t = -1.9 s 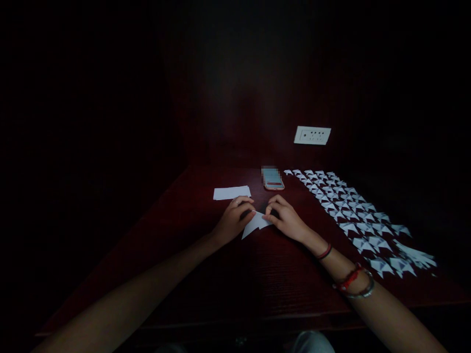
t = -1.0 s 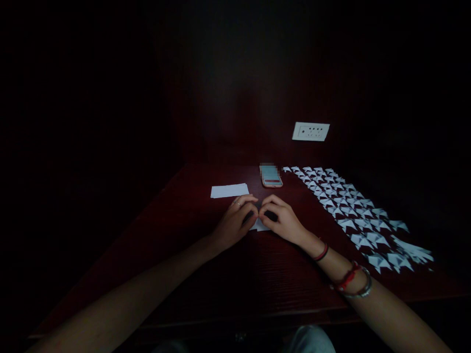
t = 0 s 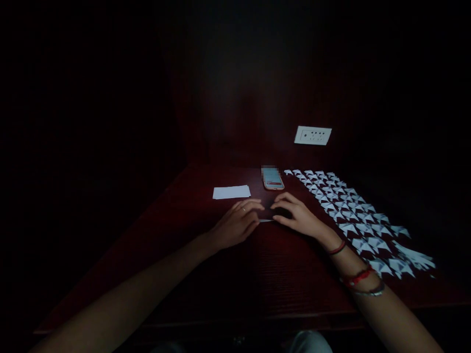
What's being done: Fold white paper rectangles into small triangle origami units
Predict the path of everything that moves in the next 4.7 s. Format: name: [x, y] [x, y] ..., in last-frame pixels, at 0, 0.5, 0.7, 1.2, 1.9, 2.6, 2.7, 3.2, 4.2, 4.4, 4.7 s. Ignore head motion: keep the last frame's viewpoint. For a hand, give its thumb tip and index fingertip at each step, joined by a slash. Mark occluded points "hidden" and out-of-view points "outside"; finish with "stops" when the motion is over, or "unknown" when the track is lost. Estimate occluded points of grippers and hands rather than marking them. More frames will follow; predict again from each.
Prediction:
white folded origami paper: [263, 220] [259, 227] [257, 227] [258, 228] stops
left hand: [256, 222]/[258, 224] [255, 232]/[258, 232] [255, 225]/[258, 215] [256, 227]/[261, 221] [259, 227]/[259, 220] [258, 227]/[260, 220] [259, 226]/[260, 220] [258, 225]/[258, 224] [253, 232]/[262, 230] [250, 234]/[262, 230] [248, 235]/[262, 229]
right hand: [279, 218]/[273, 211] [273, 228]/[266, 227] [270, 224]/[265, 215] [269, 225]/[265, 219] [269, 226]/[265, 224] [269, 226]/[266, 221] [269, 226]/[265, 220] [270, 224]/[266, 225] [277, 231]/[266, 231] [278, 230]/[263, 228] [279, 229]/[262, 226]

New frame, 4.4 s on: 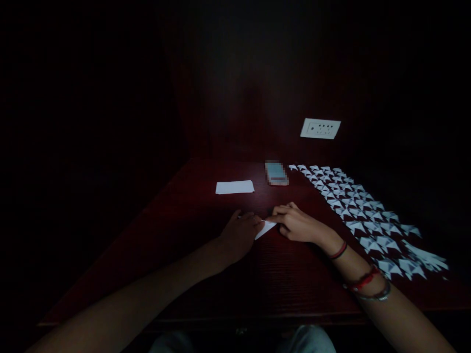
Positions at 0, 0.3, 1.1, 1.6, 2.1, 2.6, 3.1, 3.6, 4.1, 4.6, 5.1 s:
left hand: [254, 230]/[266, 226] [252, 231]/[266, 225] [256, 232]/[264, 226] [256, 232]/[263, 227] [247, 226]/[264, 223] [242, 227]/[263, 220] [242, 225]/[263, 220] [242, 225]/[263, 220] [244, 224]/[263, 221] [247, 228]/[266, 221] [253, 226]/[266, 222]
right hand: [282, 227]/[267, 225] [284, 226]/[266, 222] [284, 227]/[264, 223] [288, 227]/[281, 233] [276, 223]/[263, 220] [274, 222]/[261, 221] [287, 228]/[276, 232] [282, 224]/[268, 221] [288, 227]/[276, 235] [272, 219]/[270, 217] [271, 215]/[268, 215]

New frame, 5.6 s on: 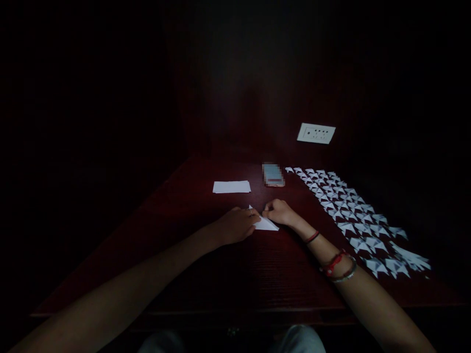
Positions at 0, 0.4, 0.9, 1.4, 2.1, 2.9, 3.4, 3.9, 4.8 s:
narrow white paper strip: hidden hidden [266, 217] [272, 216] [275, 213] [319, 208] [414, 250] hidden hidden
left hand: [255, 228]/[262, 222] [255, 227]/[263, 221] [254, 226]/[262, 221] [258, 234]/[267, 226] [258, 235]/[267, 225] [285, 235]/[298, 219] [396, 235]/[396, 225] [298, 211]/[303, 205] [249, 223]/[252, 221]
right hand: [264, 214]/[265, 218] [265, 214]/[267, 218] [268, 214]/[273, 221] [273, 219]/[275, 223] [275, 220]/[279, 226] [326, 215]/[325, 218] [420, 249]/[417, 251] [337, 220]/[338, 227] [264, 228]/[258, 222]

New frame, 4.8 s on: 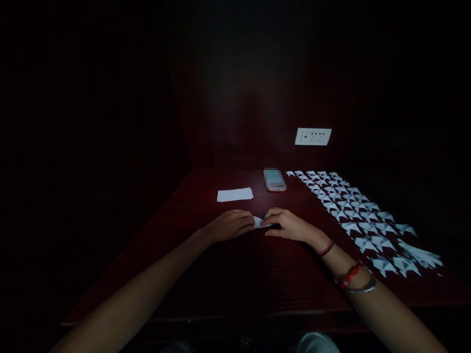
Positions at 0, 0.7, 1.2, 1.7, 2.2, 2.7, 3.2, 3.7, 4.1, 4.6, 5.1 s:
white folded origami paper: [258, 223] [259, 221] [260, 224] [256, 222] [250, 215] [261, 221] [267, 218] [273, 222] [271, 230] [263, 233] [266, 226]
left hand: [254, 229]/[256, 227] [254, 216]/[258, 217] [257, 219]/[261, 220] [252, 214]/[255, 216] [244, 205]/[246, 208] [256, 216]/[259, 217] [254, 216]/[255, 219] [249, 217]/[252, 216] [262, 236]/[267, 227] [263, 233]/[265, 223] [259, 232]/[265, 228]
right hand: [268, 233]/[262, 227] [268, 217]/[265, 218] [266, 219]/[263, 221] [271, 218]/[270, 221] [280, 210]/[279, 213] [267, 218]/[265, 219] [274, 209]/[272, 212] [279, 210]/[278, 213] [277, 218]/[277, 220] [272, 228]/[272, 222] [271, 219]/[270, 213]

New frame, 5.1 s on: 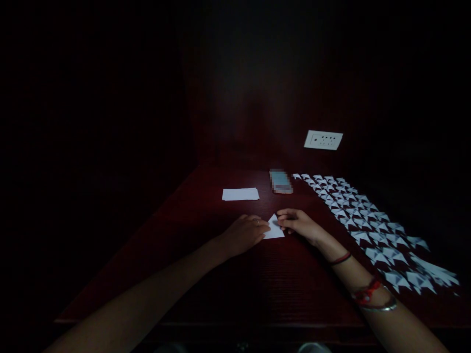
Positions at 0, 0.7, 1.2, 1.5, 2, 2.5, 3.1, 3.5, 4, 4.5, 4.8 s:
right hand: [279, 222]/[277, 215] [290, 208]/[284, 207] [281, 217]/[277, 208] [275, 221]/[275, 218] [276, 218]/[278, 215] [277, 222]/[276, 222] [278, 233]/[273, 237] [279, 234]/[273, 239] [282, 230]/[273, 232] [277, 229]/[271, 230] [278, 229]/[270, 230]

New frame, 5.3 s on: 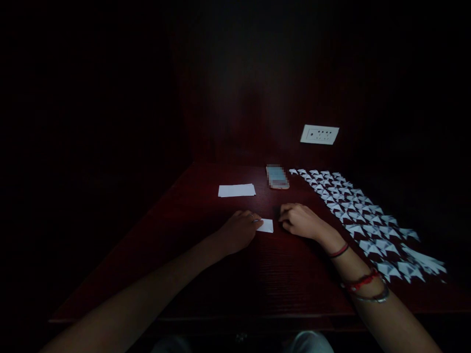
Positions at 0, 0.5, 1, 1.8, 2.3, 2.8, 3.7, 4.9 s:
white folded origami paper: [266, 226] [266, 226] [264, 215] [264, 221] [261, 217] [270, 214] [269, 222] [267, 225]
left hand: [256, 229]/[265, 225] [261, 223]/[268, 219] [260, 214]/[263, 215] [261, 217]/[263, 219] [254, 211]/[256, 213] [253, 210]/[256, 209] [263, 227]/[266, 227] [260, 226]/[262, 224]
right hand: [284, 221]/[277, 223] [271, 221]/[271, 221] [268, 214]/[266, 214] [268, 219]/[268, 220] [273, 214]/[271, 212] [279, 215]/[283, 220] [279, 211]/[275, 205] [270, 224]/[263, 224]

